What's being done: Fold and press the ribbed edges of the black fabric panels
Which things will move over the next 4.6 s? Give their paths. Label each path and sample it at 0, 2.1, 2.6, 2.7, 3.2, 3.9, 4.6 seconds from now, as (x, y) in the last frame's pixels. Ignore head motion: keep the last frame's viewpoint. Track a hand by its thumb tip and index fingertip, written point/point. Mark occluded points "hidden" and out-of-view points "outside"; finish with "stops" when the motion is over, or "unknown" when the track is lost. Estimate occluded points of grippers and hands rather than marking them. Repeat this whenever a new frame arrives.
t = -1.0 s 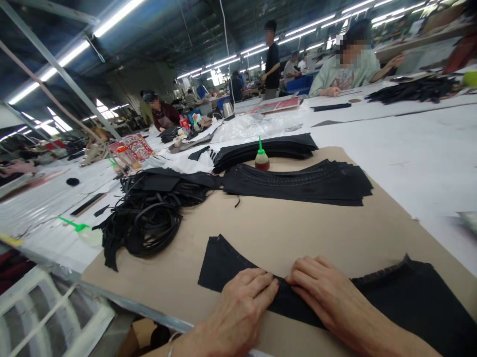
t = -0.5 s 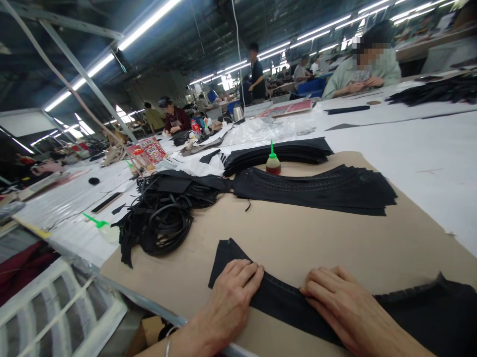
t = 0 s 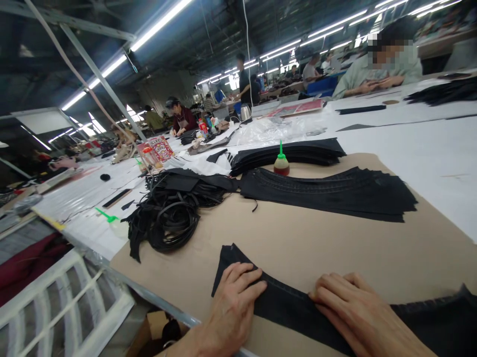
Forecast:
curved black fabric panel: (324, 320) (280, 314) (301, 331) (301, 332) (312, 340) (325, 352) (324, 354)
left hand: (252, 293)/(270, 284) (274, 294)/(286, 293) (272, 291)/(291, 305) (274, 294)/(292, 308) (284, 307)/(303, 313) (279, 315)/(313, 316) (310, 340)/(343, 339)
right hand: (318, 303)/(313, 312) (294, 300)/(288, 301) (303, 309)/(296, 311) (306, 310)/(300, 314) (323, 321)/(316, 333) (358, 344)/outside (367, 352)/outside

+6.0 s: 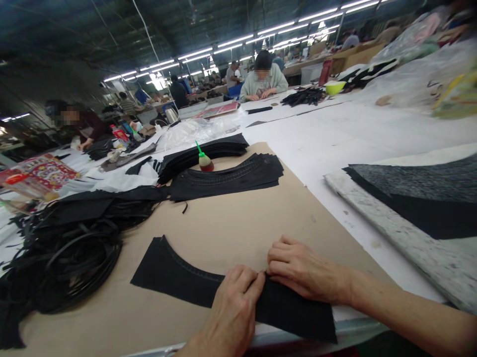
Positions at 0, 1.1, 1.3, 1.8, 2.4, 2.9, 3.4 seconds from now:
left hand: (254, 291)/(270, 274) (263, 287)/(276, 268) (265, 290)/(280, 269) (267, 285)/(287, 266) (274, 285)/(292, 263) (277, 285)/(292, 264) (277, 282)/(296, 258)
right hand: (272, 275)/(276, 281) (289, 269)/(289, 277) (289, 271)/(288, 276) (295, 268)/(290, 267) (302, 261)/(295, 265) (311, 258)/(302, 264) (321, 262)/(298, 260)

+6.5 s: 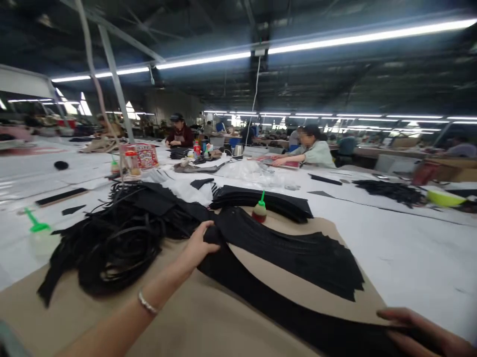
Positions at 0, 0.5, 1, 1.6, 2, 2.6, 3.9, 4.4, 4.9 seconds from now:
curved black fabric panel: (287, 315) (283, 257) (280, 249) stops
curved black fabric panel: hidden hidden hidden hidden hidden hidden outside (196, 356) outside
left hand: (216, 245)/(213, 223) (235, 227)/(238, 214) (325, 304)/(342, 303) outside outside outside (186, 285)/(193, 278) (137, 263)/(144, 263) (156, 264)/(165, 256)

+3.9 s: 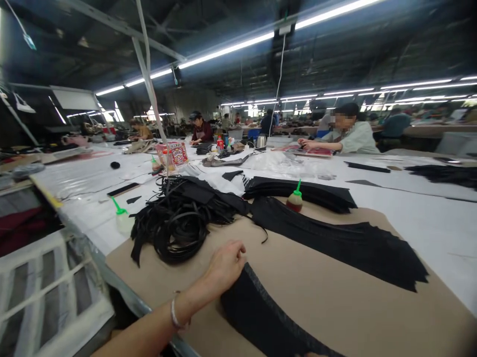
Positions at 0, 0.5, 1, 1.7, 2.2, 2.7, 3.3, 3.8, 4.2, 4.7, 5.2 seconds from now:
curved black fabric panel: (279, 335) (259, 317) (251, 314) outside stops
thin black fabric strip: hidden hidden (224, 237) (236, 251) (238, 234) (271, 254) (346, 300) outside outside outside outside
left hand: (242, 260)/(247, 256) (200, 240)/(204, 242) (220, 241)/(226, 235) (231, 253)/(235, 261) (211, 230)/(214, 234) (217, 227)/(218, 221) (305, 272)/(305, 277) outside outside (318, 352)/outside (316, 345)/(323, 355)

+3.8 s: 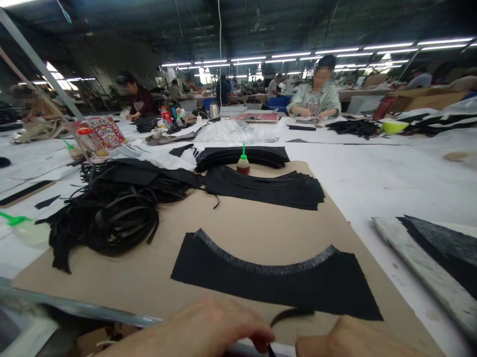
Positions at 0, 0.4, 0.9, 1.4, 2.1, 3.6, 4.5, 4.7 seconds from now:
thin black fabric strip: (279, 319) (273, 293) (270, 276) (269, 273) (269, 273) (258, 275) (261, 275) (257, 276)
left hand: outside/(281, 352) (257, 330)/(259, 356) (249, 270)/(252, 273) (249, 267)/(254, 271) (250, 268)/(255, 271) (268, 296)/(285, 276) (285, 288)/(300, 277) (285, 284)/(302, 276)

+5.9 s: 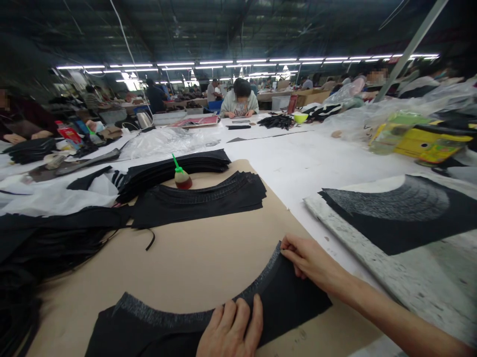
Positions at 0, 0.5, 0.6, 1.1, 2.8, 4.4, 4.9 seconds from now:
thin black fabric strip: (212, 324) (216, 326) (232, 312) (216, 324) (193, 327) (168, 327) (160, 331)
left hand: (247, 319)/(257, 298) (255, 328)/(258, 297) (260, 339)/(259, 300) (205, 338)/(211, 329) (155, 321)/(148, 313) (125, 313)/(124, 303) (107, 331)/(128, 312)
right hand: (283, 250)/(285, 256) (282, 252)/(285, 257) (282, 253)/(287, 260) (230, 322)/(219, 327) unknown

